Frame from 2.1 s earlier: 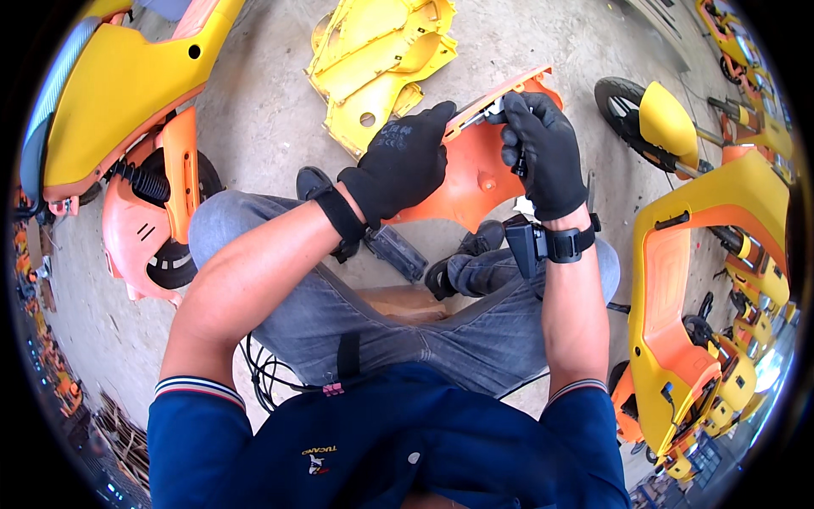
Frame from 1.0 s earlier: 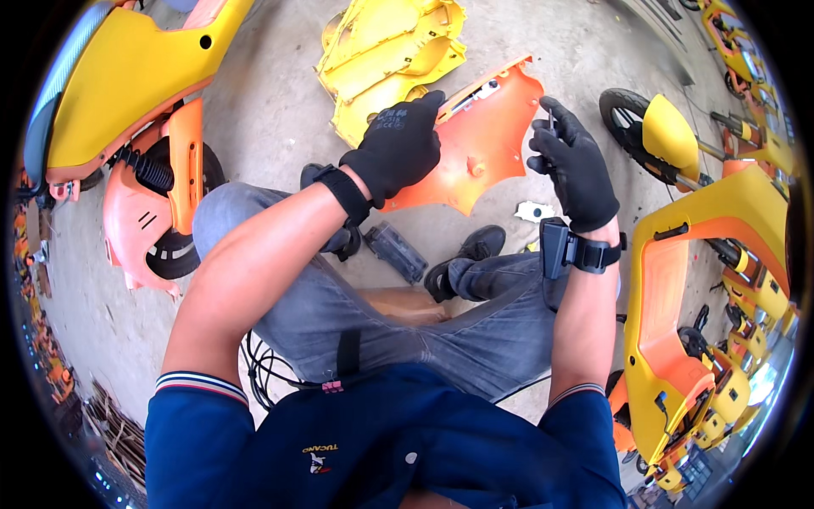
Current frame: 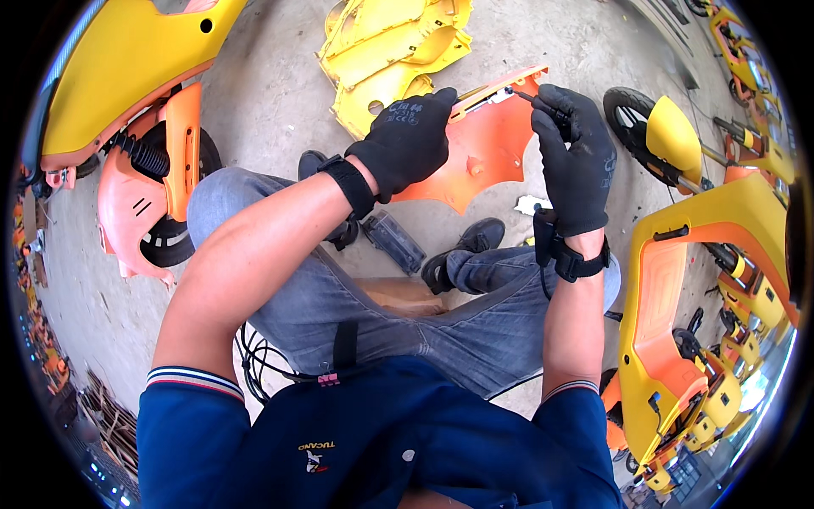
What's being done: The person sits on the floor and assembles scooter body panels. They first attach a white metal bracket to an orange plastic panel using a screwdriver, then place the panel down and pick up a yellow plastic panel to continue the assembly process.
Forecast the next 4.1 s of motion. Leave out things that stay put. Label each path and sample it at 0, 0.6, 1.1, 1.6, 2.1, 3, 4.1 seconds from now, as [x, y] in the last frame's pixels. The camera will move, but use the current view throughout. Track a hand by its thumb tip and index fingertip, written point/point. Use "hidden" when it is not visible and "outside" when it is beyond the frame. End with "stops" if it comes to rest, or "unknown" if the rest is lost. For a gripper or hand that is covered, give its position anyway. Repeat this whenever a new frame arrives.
orange plastic panel: [476, 146] [476, 149] [472, 156] [471, 164] [468, 180] [461, 194] [456, 187]
black screwdriver: [542, 108] [537, 107] [534, 112] [530, 111] [536, 120] [523, 129] [519, 126]
white metal bracket: [483, 103] [483, 106] [484, 111] [484, 116] [485, 130] [481, 143] [479, 133]
left hand: [440, 130]/[452, 98] [439, 133]/[452, 100] [438, 135]/[452, 109] [435, 140]/[448, 115] [434, 154]/[446, 131] [433, 161]/[451, 140] [426, 151]/[449, 134]
right hand: [541, 118]/[545, 96] [541, 121]/[538, 101] [530, 122]/[540, 103] [527, 119]/[533, 100] [518, 117]/[529, 106] [516, 132]/[523, 114] [524, 131]/[524, 114]

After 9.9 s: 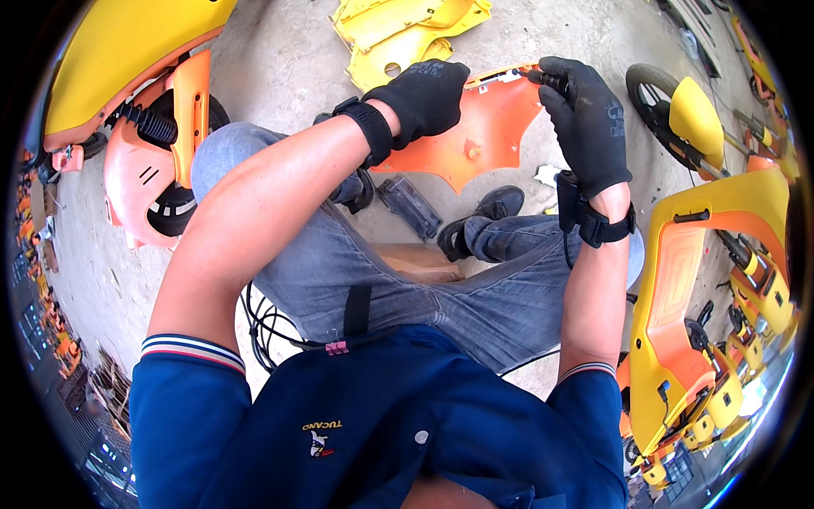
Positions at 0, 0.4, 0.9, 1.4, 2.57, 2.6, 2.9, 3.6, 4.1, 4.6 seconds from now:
orange plastic panel: [477, 130] [477, 131] [477, 131] [470, 135] [534, 71] [536, 69] [564, 61] [592, 84] [588, 90] [527, 78]
black screwdriver: [548, 79] [557, 82] [553, 81] [549, 82] [721, 199] [722, 202] [710, 202] [559, 169] [576, 180] hidden
white metal bracket: [497, 80] [498, 81] [498, 81] [494, 86] [531, 1] outside outside [551, 25] [553, 51] [469, 62]
left hand: [445, 98]/[460, 78] [444, 99]/[460, 79] [444, 98]/[461, 79] [439, 102]/[461, 81] [496, 38]/[501, 17] [500, 38]/[503, 15] [524, 37]/[520, 15] [553, 69]/[544, 57] [572, 74]/[564, 67] outside/[523, 2]
right hand: [544, 87]/[548, 68] [545, 83]/[551, 69] [542, 84]/[550, 82] [547, 86]/[550, 75] [737, 226]/[720, 172] [739, 232]/[722, 175] [715, 232]/[699, 185] [538, 147]/[538, 145] [554, 165]/[548, 154] [520, 169]/[513, 157]

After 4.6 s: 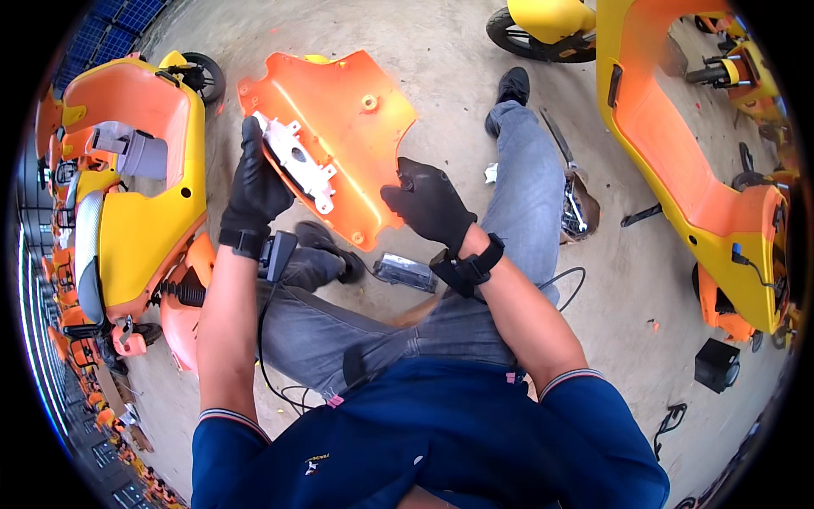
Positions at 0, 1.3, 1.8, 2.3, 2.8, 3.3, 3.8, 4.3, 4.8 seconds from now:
orange plastic panel: [337, 137] [298, 119] [307, 110] [313, 104] [330, 93] [341, 75] [344, 74] [354, 76] [356, 78]
black screwdriver: hidden hidden hidden [421, 46] [350, 76] [368, 87] [366, 91] [373, 94] [373, 94]
white metal bracket: [298, 160] [277, 145] [286, 138] [296, 135] [314, 126] [333, 126] [333, 116] [338, 117] [339, 118]
left hand: [250, 121]/[299, 104] [266, 137]/[265, 116] [282, 134]/[288, 118] [279, 103]/[290, 87] [277, 86]/[313, 73] [324, 94]/[339, 88] [342, 119]/[329, 82] [347, 123]/[340, 86] [346, 128]/[345, 97]
right hand: [390, 190]/[392, 185] [447, 178]/[459, 179] [447, 169]/[451, 168] [392, 48]/[396, 46] [326, 90]/[329, 88] [341, 100]/[345, 92] [340, 105]/[343, 94] [348, 107]/[351, 104] [347, 109]/[349, 105]

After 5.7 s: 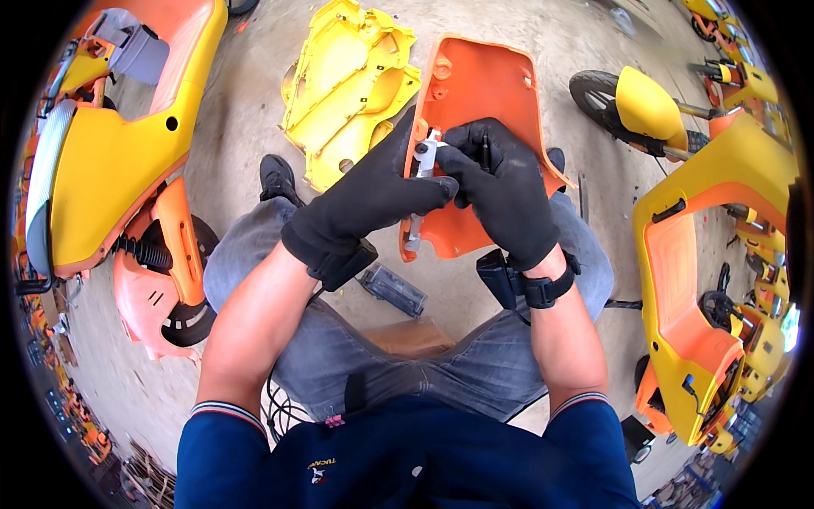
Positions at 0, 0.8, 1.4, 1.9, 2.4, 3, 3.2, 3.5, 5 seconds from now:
orange plastic panel: [478, 120] [477, 118] [466, 114] [476, 114] [476, 115] [456, 103] [454, 103] [450, 98] [447, 95]
black screwdriver: [485, 153] [490, 150] [484, 146] [483, 146] [483, 146] [484, 144] [469, 172] [472, 153] [430, 151]
white metal bracket: [425, 163] [427, 160] [426, 148] [434, 149] [432, 150] [416, 131] [411, 129] [410, 128] [405, 122]
left hand: [450, 188]/[459, 139] [456, 187]/[456, 131] [438, 165]/[439, 122] [448, 164]/[443, 115] [436, 163]/[439, 105] [425, 153]/[417, 109] [422, 148]/[410, 95] [416, 145]/[401, 80] [417, 139]/[399, 77]
right hand: [448, 155]/[448, 149] [449, 150]/[448, 146] [448, 147]/[446, 141] [449, 151]/[446, 129] [448, 148]/[444, 131] [456, 152]/[456, 130] [452, 161]/[443, 148] [453, 165]/[451, 147] [425, 169]/[428, 175]

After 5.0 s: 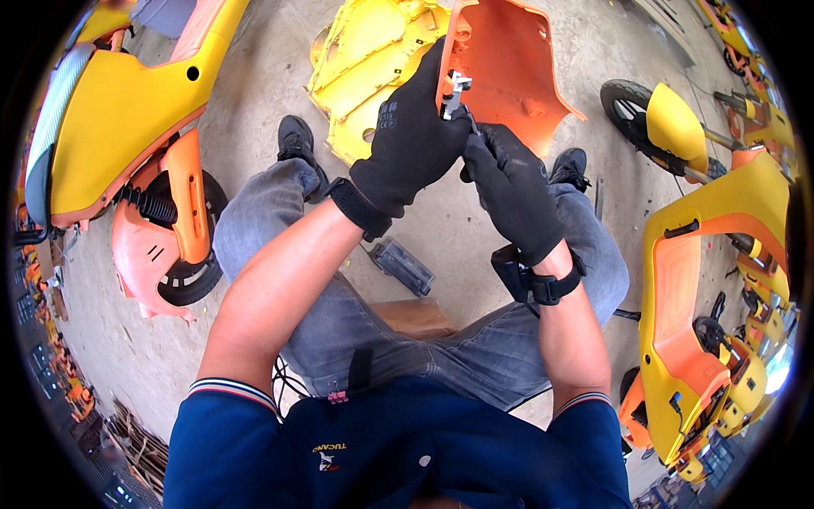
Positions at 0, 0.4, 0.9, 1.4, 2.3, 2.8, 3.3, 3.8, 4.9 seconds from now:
black screwdriver: [476, 129] [476, 124] [477, 121] [479, 122] [479, 122] [482, 122] [484, 120] [487, 125] [481, 106]
left hand: [463, 115]/[455, 50] [460, 113]/[449, 49] [461, 111]/[454, 49] [466, 106]/[453, 74] [462, 104]/[455, 85] [461, 114]/[451, 51] [462, 107]/[454, 61] [464, 102]/[453, 59] [465, 115]/[447, 54]
right hand: [469, 146]/[469, 153] [475, 144]/[471, 143] [476, 144]/[471, 149] [477, 139]/[476, 148] [477, 136]/[479, 133] [478, 140]/[487, 133] [484, 134]/[494, 130] [481, 136]/[492, 128] [488, 122]/[491, 125]

